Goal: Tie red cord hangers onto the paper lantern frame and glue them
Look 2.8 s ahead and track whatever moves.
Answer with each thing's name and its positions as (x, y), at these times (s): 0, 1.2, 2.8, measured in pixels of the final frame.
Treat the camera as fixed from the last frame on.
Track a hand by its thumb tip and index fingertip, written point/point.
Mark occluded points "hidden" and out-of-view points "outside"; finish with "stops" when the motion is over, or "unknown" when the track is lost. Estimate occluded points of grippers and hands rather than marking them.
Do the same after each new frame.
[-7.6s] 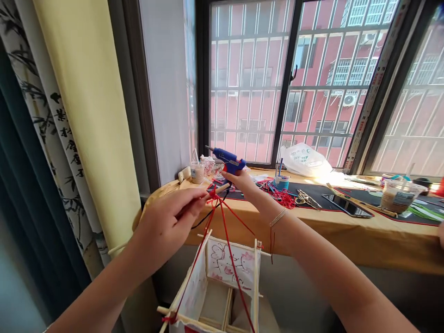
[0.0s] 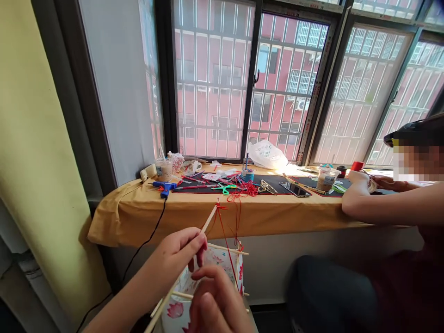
painted paper lantern with red cords: (205, 282) (192, 262) (212, 269)
wooden handle stick: (186, 264) (159, 194) (207, 194)
left hand: (211, 235)/(204, 256) (188, 164)/(188, 176) (205, 193)/(210, 191)

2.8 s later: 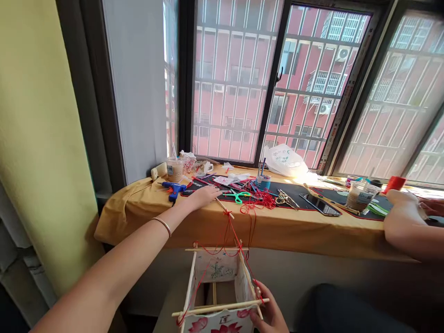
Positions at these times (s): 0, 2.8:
blue hot glue gun: (175, 190) (177, 181)
left hand: (216, 198)/(221, 197) (174, 197)/(169, 199)
right hand: (256, 310)/(252, 283) (223, 231)/(223, 219)

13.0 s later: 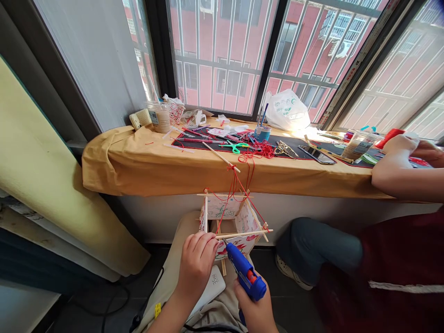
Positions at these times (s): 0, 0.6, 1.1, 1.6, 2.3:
blue hot glue gun: (245, 270) (248, 270) (252, 268) (247, 241) (237, 236)
right hand: (234, 278)/(234, 279) (237, 277)/(237, 280) (239, 272)/(239, 269) (234, 245)/(234, 238) (233, 240)/(233, 243)

